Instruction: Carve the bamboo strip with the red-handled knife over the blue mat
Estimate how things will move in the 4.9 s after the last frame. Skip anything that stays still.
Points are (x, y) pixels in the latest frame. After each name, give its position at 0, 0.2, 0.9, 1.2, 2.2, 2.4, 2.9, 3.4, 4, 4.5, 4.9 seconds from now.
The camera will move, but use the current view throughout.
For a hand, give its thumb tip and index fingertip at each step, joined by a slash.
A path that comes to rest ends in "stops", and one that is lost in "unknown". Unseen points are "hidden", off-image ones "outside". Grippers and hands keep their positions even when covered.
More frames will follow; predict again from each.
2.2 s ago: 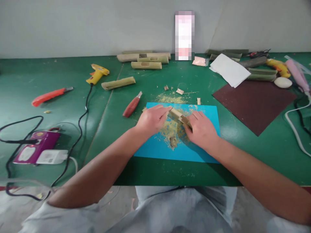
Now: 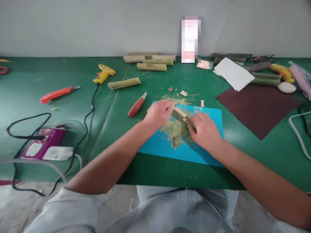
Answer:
pale notched bamboo piece: (184, 118) (184, 118) (184, 118) (184, 118) (184, 119) (184, 119) (185, 118) (189, 122) stops
small brown sandpaper piece: (174, 106) (167, 103) (172, 106) (169, 107) (174, 108) (174, 110) (172, 110) (167, 109) stops
right hand: (190, 123)/(191, 124) (189, 124)/(191, 123) (189, 124)/(191, 123) (189, 124)/(191, 124) (189, 124)/(190, 123) (189, 123)/(190, 124) (190, 124)/(191, 123) (210, 114)/(205, 110) (205, 115)/(202, 111) (207, 114)/(204, 108) (195, 124)/(198, 115)

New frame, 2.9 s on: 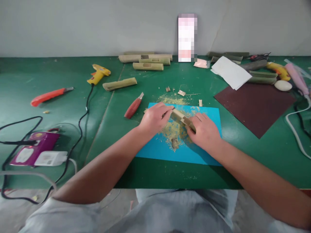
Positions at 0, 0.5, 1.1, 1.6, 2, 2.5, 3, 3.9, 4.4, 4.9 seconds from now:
pale notched bamboo piece: (183, 119) (188, 123) (188, 123) (188, 123) (187, 122) stops
small brown sandpaper piece: (170, 111) (164, 110) (165, 111) (164, 109) (165, 111) (167, 111) (180, 115) (179, 115) hidden hidden
left hand: (171, 111)/(174, 109) (168, 109)/(172, 106) (168, 110)/(173, 107) (168, 108)/(172, 106) (169, 109)/(172, 107) (170, 111)/(174, 107) (177, 117)/(181, 116) (177, 120)/(182, 116) unknown
right hand: (188, 125)/(189, 124) (208, 114)/(203, 111) (203, 116)/(200, 111) (205, 114)/(202, 108) (193, 124)/(196, 115) (190, 128)/(193, 124) (189, 127)/(193, 126) (189, 125)/(191, 125) stops

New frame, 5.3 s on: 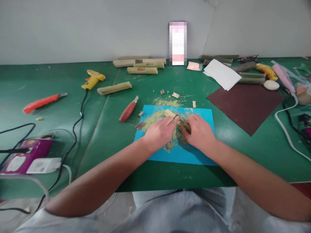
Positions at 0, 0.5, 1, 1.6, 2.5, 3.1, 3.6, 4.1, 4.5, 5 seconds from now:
small brown sandpaper piece: hidden hidden hidden hidden (169, 113) (168, 112) (166, 116) (165, 115) (164, 115) (178, 116)
left hand: (174, 124)/(178, 118) (174, 124)/(178, 117) (173, 123)/(178, 116) (174, 125)/(178, 119) (168, 112)/(171, 112) (168, 113)/(169, 112) (169, 115)/(171, 111) (169, 116)/(173, 112) (168, 114)/(171, 110) (173, 117)/(177, 114)

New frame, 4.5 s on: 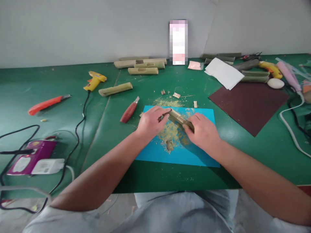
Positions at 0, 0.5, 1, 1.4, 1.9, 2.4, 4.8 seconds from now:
small brown sandpaper piece: (165, 115) (179, 117) (176, 115) (164, 109) (156, 115) (150, 112) (150, 112)
carving knife with dark red wooden handle: (130, 111) (130, 111) (130, 111) (130, 111) (130, 111) hidden (134, 104)
left hand: (168, 114)/(172, 110) (174, 118)/(178, 114) (174, 119)/(179, 115) (161, 108)/(164, 109) (161, 112)/(163, 113) (151, 105)/(152, 103) (136, 109)/(129, 114)
right hand: (186, 125)/(189, 125) (186, 123)/(190, 124) (186, 125)/(189, 125) (187, 123)/(191, 118) (188, 123)/(191, 115) (188, 124)/(190, 115) unknown

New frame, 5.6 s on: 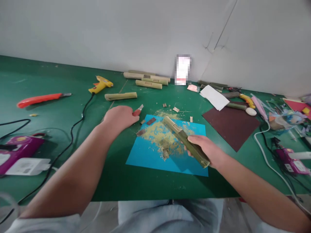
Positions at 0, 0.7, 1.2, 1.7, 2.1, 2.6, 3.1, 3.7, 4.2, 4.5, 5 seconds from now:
pale notched bamboo piece: (174, 127) (183, 119) (185, 116) (187, 119) stops
carving knife with dark red wooden handle: (138, 111) (138, 112) (138, 111) (137, 108) (139, 104) (141, 104) (149, 108) (154, 117) (165, 129) (169, 136) (172, 129)
dark green bamboo strip: (193, 149) (197, 131) (199, 127) (182, 139) (182, 138) (187, 135) (187, 136) (186, 134) stops
left hand: (137, 116)/(131, 120) (137, 116)/(131, 119) (136, 117)/(131, 120) (140, 113)/(132, 116) (141, 109)/(135, 112) (142, 110)/(137, 112) (149, 113)/(144, 116) (156, 117)/(155, 117) (170, 124)/(170, 118) (174, 131)/(174, 123) (171, 130)/(173, 125)
right hand: (187, 137)/(186, 144) (194, 129)/(190, 126) (197, 125)/(194, 123) (181, 138)/(176, 134) (182, 136)/(177, 134) (192, 136)/(189, 132) (191, 140)/(189, 133) (191, 137)/(187, 133) (198, 133)/(195, 125) (190, 137)/(188, 127) (184, 140)/(188, 134)

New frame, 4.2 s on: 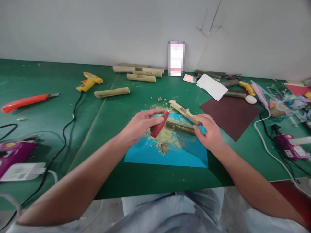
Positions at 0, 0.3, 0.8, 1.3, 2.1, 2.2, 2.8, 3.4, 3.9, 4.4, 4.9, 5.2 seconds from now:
carving knife with dark red wooden handle: (160, 124) (165, 131) (167, 123) (159, 117) (169, 117) (170, 119) (168, 121) (168, 122) (169, 121) (168, 121) (167, 120) (164, 121)
dark green bamboo strip: (181, 127) (181, 128) (181, 129) (180, 131) (178, 136) stops
left hand: (165, 118)/(165, 112) (169, 126)/(170, 117) (167, 124)/(169, 119) (162, 121)/(160, 110) (173, 120)/(173, 112) (179, 128)/(176, 116) (180, 132)/(179, 124) (180, 133)/(181, 126) (183, 134)/(181, 127) (184, 133)/(180, 128) (183, 130)/(180, 124) (180, 129)/(178, 125)
right hand: (195, 126)/(192, 117) (187, 131)/(185, 120) (182, 133)/(186, 128) (188, 135)/(186, 131) (186, 138)/(184, 134) (186, 138)/(184, 134) (182, 139)/(184, 136) (183, 139)/(182, 135) stops

